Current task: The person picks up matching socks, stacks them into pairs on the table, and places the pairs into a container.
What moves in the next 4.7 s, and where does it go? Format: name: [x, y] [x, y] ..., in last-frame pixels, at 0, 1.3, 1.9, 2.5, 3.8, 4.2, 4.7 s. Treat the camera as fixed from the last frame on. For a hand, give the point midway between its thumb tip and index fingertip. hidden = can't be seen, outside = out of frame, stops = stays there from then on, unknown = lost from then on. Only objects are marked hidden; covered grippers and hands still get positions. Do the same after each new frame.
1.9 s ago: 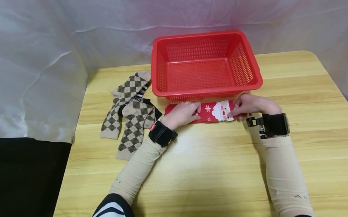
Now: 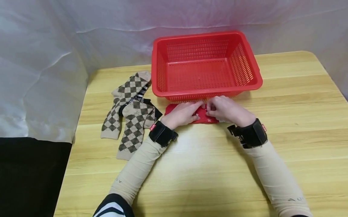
left hand: [200, 111] [184, 117] [177, 121] [198, 112] [194, 109] [186, 111] [182, 110]
right hand: [207, 113] [216, 115] [216, 112] [198, 115] [207, 110] [212, 112] [218, 108]

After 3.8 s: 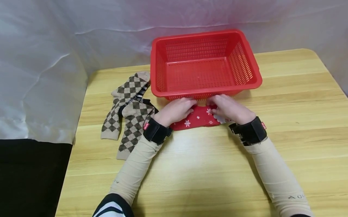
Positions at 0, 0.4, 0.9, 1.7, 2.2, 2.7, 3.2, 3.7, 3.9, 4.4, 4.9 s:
left hand: [193, 108] [186, 110] [181, 110] [174, 111] [175, 113] [190, 127] [187, 125] [182, 121] [179, 122] [179, 120] [195, 112]
right hand: [207, 109] [211, 111] [218, 107] [229, 106] [230, 105] [216, 117] [206, 124] [210, 122] [212, 123] [211, 122] [206, 109]

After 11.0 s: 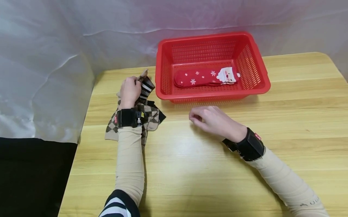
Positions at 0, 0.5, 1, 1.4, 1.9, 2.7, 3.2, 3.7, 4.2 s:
beige and brown argyle sock: [120, 101] [131, 75] [128, 73] [143, 72] [188, 94] [195, 117] [206, 123] [207, 127] [205, 124]
left hand: [137, 80] [126, 69] [120, 56] [139, 62] [182, 90] [191, 105] [199, 102] [206, 112] [191, 114]
right hand: [189, 120] [190, 120] [191, 117] [191, 112] [200, 94] [199, 118] [201, 117] [201, 119] [211, 121]

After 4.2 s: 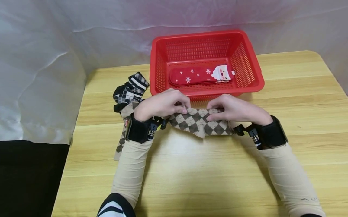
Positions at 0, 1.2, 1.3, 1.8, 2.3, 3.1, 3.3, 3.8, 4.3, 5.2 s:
beige and brown argyle sock: [201, 122] [205, 121] [205, 121] [208, 122] [204, 121] [204, 120] [204, 120] [203, 120] stops
beige and brown argyle sock: [125, 118] [125, 118] [125, 118] [125, 118] [125, 118] [125, 118] [125, 118] [125, 118] [134, 124] [136, 120]
left hand: [186, 113] [185, 112] [190, 113] [195, 124] [190, 121] [184, 120] [185, 120] [173, 130] [135, 101] [135, 102]
right hand: [206, 120] [216, 115] [215, 114] [213, 114] [211, 121] [221, 118] stops

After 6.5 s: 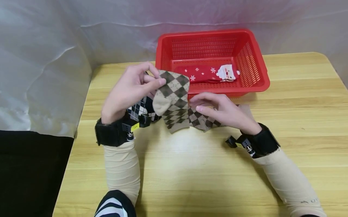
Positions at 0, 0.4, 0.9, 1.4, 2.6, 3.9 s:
beige and brown argyle sock: [173, 96] [192, 101] [199, 120] [201, 126] [206, 122] [206, 117]
left hand: [160, 82] [180, 88] [201, 93] [195, 106] [188, 109] [192, 111]
right hand: [192, 107] [198, 93] [197, 104] [193, 111] [210, 118] [224, 113]

